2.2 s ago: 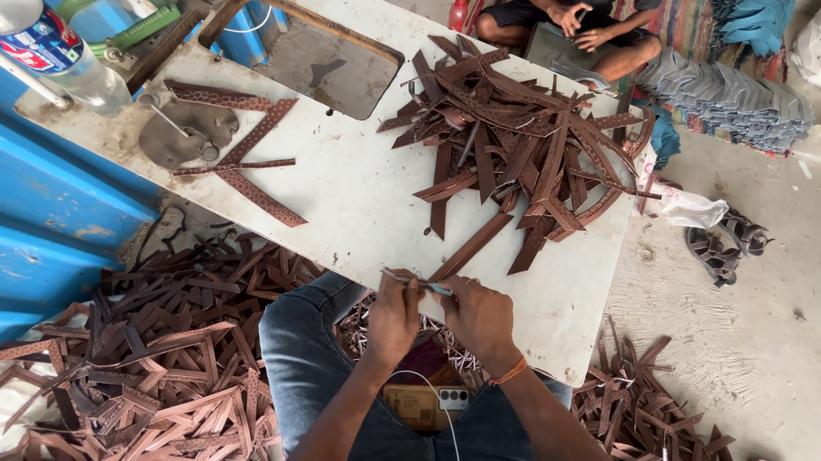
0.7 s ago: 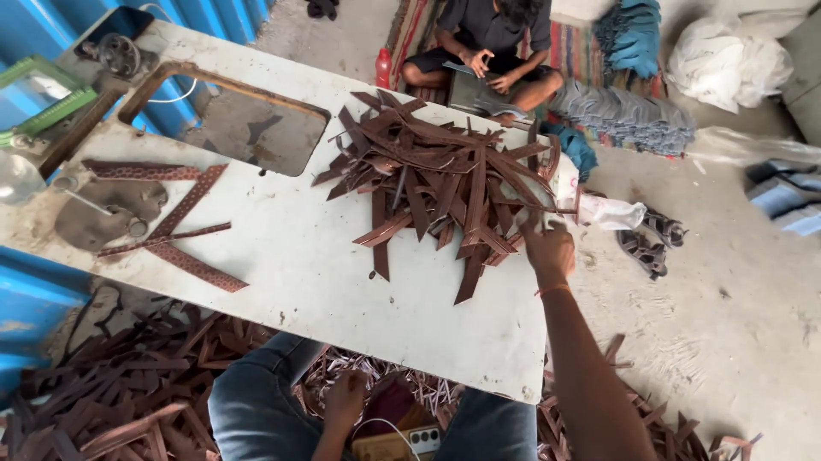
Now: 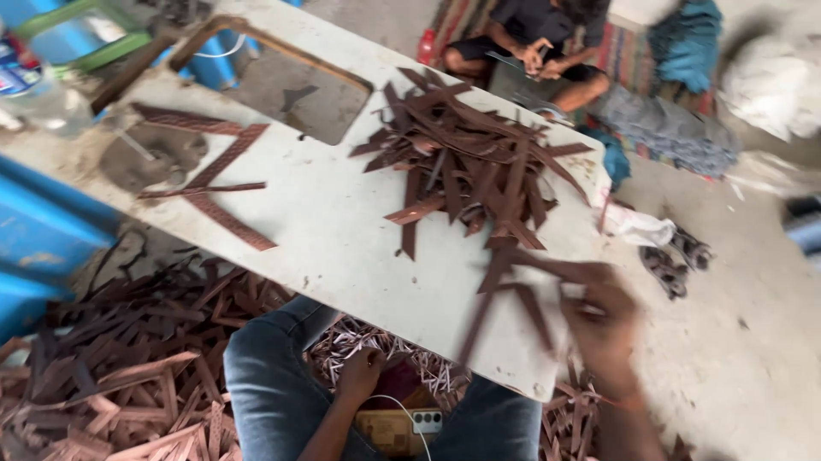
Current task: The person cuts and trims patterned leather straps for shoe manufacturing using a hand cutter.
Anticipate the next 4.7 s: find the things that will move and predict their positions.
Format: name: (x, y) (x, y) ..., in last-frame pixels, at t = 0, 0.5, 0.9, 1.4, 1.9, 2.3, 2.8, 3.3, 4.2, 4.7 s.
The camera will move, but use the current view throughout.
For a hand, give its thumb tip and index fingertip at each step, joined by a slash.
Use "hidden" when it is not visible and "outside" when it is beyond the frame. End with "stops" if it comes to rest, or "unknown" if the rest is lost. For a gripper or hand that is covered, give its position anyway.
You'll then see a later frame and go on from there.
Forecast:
small hand cutter: hidden hidden (487, 308) (539, 256) (595, 199) (546, 260) (489, 329) hidden hidden (458, 331)
brown leather sandal strap: (507, 275) (459, 283) (455, 302) (622, 330) (509, 211) (485, 199) stops
brown leather sandal strap: hidden (387, 297) (376, 288) (265, 304) (343, 338) (402, 309) (440, 328) (454, 329) (422, 295) (431, 289)
left hand: (382, 356)/(380, 354) (409, 326)/(390, 300) (401, 302)/(397, 295) (255, 363)/(266, 359) (333, 364)/(341, 348) (390, 360)/(397, 337) (388, 359)/(413, 345) (408, 333)/(413, 328) (422, 313)/(422, 303) (421, 326)/(422, 306)
right hand: (572, 295)/(572, 279) (506, 296)/(497, 275) (494, 319)/(495, 281) (609, 311)/(611, 303) (578, 213)/(599, 188) (464, 335)/(461, 326) (478, 330)/(457, 326) (462, 345)/(458, 337) (473, 326)/(474, 312) (443, 328)/(443, 329)

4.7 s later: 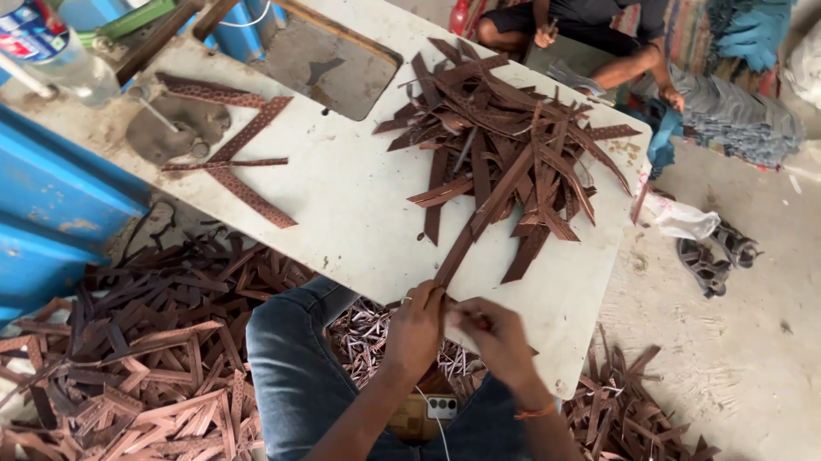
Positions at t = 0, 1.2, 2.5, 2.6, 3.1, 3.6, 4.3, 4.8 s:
small hand cutter: (472, 319) (451, 299) (447, 295) (453, 295) (445, 297) (452, 304) (445, 298) (443, 297)
left hand: (434, 311)/(436, 292) (436, 300)/(436, 288) (434, 293)/(436, 288) (433, 288)/(436, 287) (433, 290)/(433, 289) (426, 301)/(425, 291) (421, 287)/(422, 292) (422, 294)/(422, 294)
right hand: (457, 316)/(456, 316) (455, 305)/(461, 291) (458, 298)/(456, 287) (460, 300)/(459, 291) (456, 302)/(457, 292) (456, 308)/(458, 293) (454, 304)/(454, 296) (450, 300)/(453, 296)

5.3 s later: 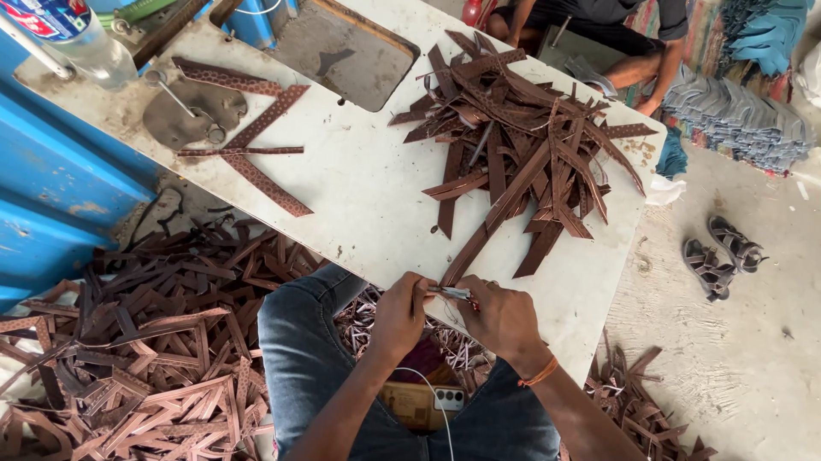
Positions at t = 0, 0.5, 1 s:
small hand cutter: (452, 293) (464, 307) (432, 351)
brown leather sandal strap: (455, 269) (450, 267) (407, 311)
left hand: (424, 281)/(427, 286) (414, 286)/(424, 285) (373, 324)/(385, 323)
right hand: (457, 299)/(462, 285) (452, 312)/(470, 290) (433, 357)/(428, 336)

